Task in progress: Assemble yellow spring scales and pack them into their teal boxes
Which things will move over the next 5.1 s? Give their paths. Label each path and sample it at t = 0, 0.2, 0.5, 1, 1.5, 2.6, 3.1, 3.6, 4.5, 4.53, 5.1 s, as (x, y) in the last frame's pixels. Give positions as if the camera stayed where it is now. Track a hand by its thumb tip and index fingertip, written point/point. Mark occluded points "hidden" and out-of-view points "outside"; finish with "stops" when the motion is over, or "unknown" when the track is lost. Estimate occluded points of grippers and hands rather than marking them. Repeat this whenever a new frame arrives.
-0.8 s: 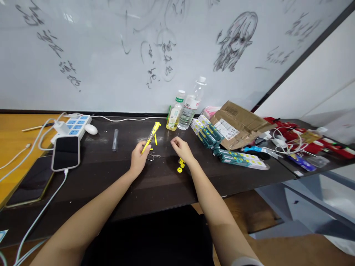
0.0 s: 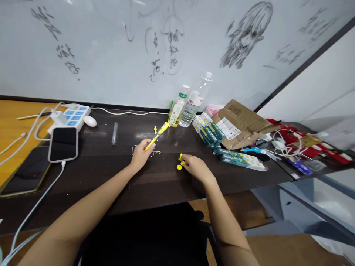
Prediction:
yellow spring scale body: (157, 137) (163, 142) (164, 147) stops
small yellow cap nut: (183, 163) (183, 158) (184, 136) (180, 140) (180, 140) stops
left hand: (154, 145)/(153, 146) (158, 150)/(157, 149) (158, 153)/(155, 156) (156, 154)/(152, 158) stops
right hand: (186, 165)/(182, 164) (183, 158)/(182, 157) (184, 137)/(186, 135) (180, 141)/(181, 139) (179, 141)/(180, 141) (179, 139)/(182, 145) stops

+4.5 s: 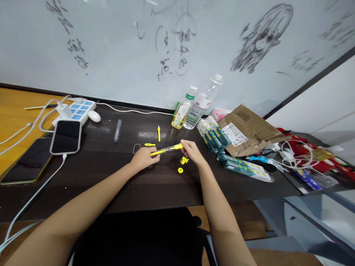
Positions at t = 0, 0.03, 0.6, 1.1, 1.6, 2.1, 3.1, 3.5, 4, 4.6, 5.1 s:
yellow spring scale body: (166, 149) (166, 149) (166, 149) (166, 149) (167, 150) (166, 148) (156, 164) (157, 166) (155, 168) (140, 147) (142, 149)
small yellow cap nut: (182, 146) (182, 146) (182, 144) (183, 144) (182, 147) (181, 144) (171, 150) (170, 150) hidden hidden hidden
left hand: (158, 156)/(153, 159) (158, 156)/(153, 158) (158, 156)/(153, 158) (158, 155)/(153, 158) (158, 156)/(154, 158) (158, 155)/(154, 158) (167, 159)/(164, 158) (166, 160)/(167, 151) (165, 161)/(166, 145) (140, 134)/(135, 125) (143, 136)/(138, 126)
right hand: (181, 141)/(184, 149) (181, 140)/(184, 150) (182, 140)/(184, 148) (183, 140)/(184, 147) (181, 140)/(185, 152) (182, 140)/(179, 143) (171, 147)/(170, 148) (171, 148)/(169, 149) (170, 149)/(168, 145) (170, 148)/(169, 148) (158, 152)/(157, 153)

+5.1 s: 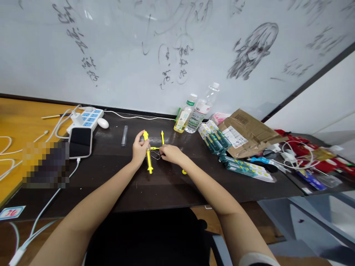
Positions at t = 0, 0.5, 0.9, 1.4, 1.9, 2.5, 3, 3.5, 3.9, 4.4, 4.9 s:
yellow spring scale body: (148, 152) (155, 165) (156, 167) (153, 161) (153, 161) (155, 166) stops
metal wire loop handle: (156, 154) (169, 154) (163, 155) (158, 157) (160, 156) (163, 156) (164, 152) hidden hidden hidden hidden
left hand: (149, 140)/(144, 131) (162, 152)/(161, 142) (164, 155)/(164, 144) (159, 148)/(157, 139) (157, 149)/(156, 138) (162, 153)/(162, 142) (163, 153)/(163, 143) (163, 153)/(163, 144) (163, 153)/(162, 144) (162, 155)/(163, 145) (161, 156)/(164, 147)
right hand: (163, 155)/(162, 156) (170, 152)/(172, 149) (170, 153)/(172, 149) (167, 154)/(165, 153) (159, 161)/(159, 161) (165, 157)/(166, 152) (166, 151)/(166, 154) stops

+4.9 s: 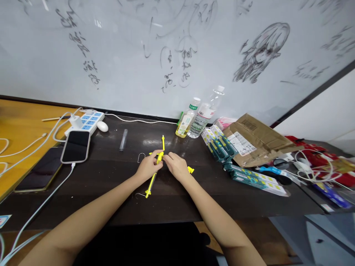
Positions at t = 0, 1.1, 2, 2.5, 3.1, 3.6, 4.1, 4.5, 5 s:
metal wire loop handle: hidden hidden hidden hidden hidden (162, 157) (165, 152) (166, 151) (167, 149)
left hand: (161, 164)/(164, 153) (161, 163)/(162, 154) (163, 164)/(164, 154) (163, 166)/(166, 157) (165, 164)/(167, 157) (161, 158)/(163, 158) (161, 154)/(161, 155) stops
right hand: (165, 160)/(164, 161) (163, 160)/(162, 159) (165, 160)/(170, 167) (166, 160)/(168, 166) (163, 159)/(167, 166) (160, 160)/(163, 164) (162, 160)/(163, 161) (164, 158)/(166, 160) (162, 158)/(166, 159)

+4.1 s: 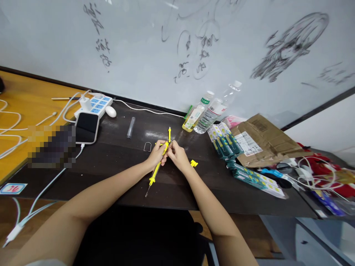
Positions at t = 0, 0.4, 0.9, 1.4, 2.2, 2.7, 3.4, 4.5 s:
yellow spring scale body: (159, 164) (158, 164) (157, 162) (156, 161) (157, 162) (159, 160) (164, 162) (191, 158)
left hand: (168, 144)/(168, 145) (169, 145)/(170, 144) (169, 144)/(172, 146) (167, 142)/(172, 144) (168, 143)/(174, 143) (168, 146)/(172, 140) (174, 148)/(172, 142) (179, 176)/(184, 167)
right hand: (169, 150)/(170, 151) (171, 148)/(172, 150) (169, 147)/(172, 149) (171, 146)/(171, 149) (172, 145)/(174, 151) (175, 146)/(175, 149) (175, 145)/(180, 145) (204, 134)/(203, 139)

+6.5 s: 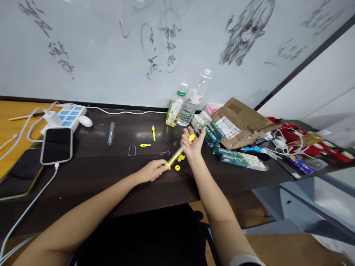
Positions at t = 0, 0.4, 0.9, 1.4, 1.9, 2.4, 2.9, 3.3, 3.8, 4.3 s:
yellow spring scale body: (180, 151) (173, 143) (174, 144) (179, 142) (176, 142) (175, 141) (174, 141) (173, 144) (174, 142) (182, 142)
left hand: (170, 167)/(168, 170) (166, 159)/(166, 162) (167, 168)/(165, 165) (167, 165)/(169, 165) (163, 165)/(162, 166) (161, 159)/(159, 164) (163, 155)/(163, 161) (164, 154)/(166, 165) (161, 161)/(159, 162) (168, 166)/(165, 159)
right hand: (205, 125)/(191, 129) (177, 129)/(174, 136) (181, 128)/(174, 131) (185, 126)/(180, 130) (181, 129)/(177, 131) (182, 128)/(179, 132) (178, 128)/(176, 132) (179, 129)/(174, 132) (178, 129)/(177, 129) (185, 129)/(185, 128)

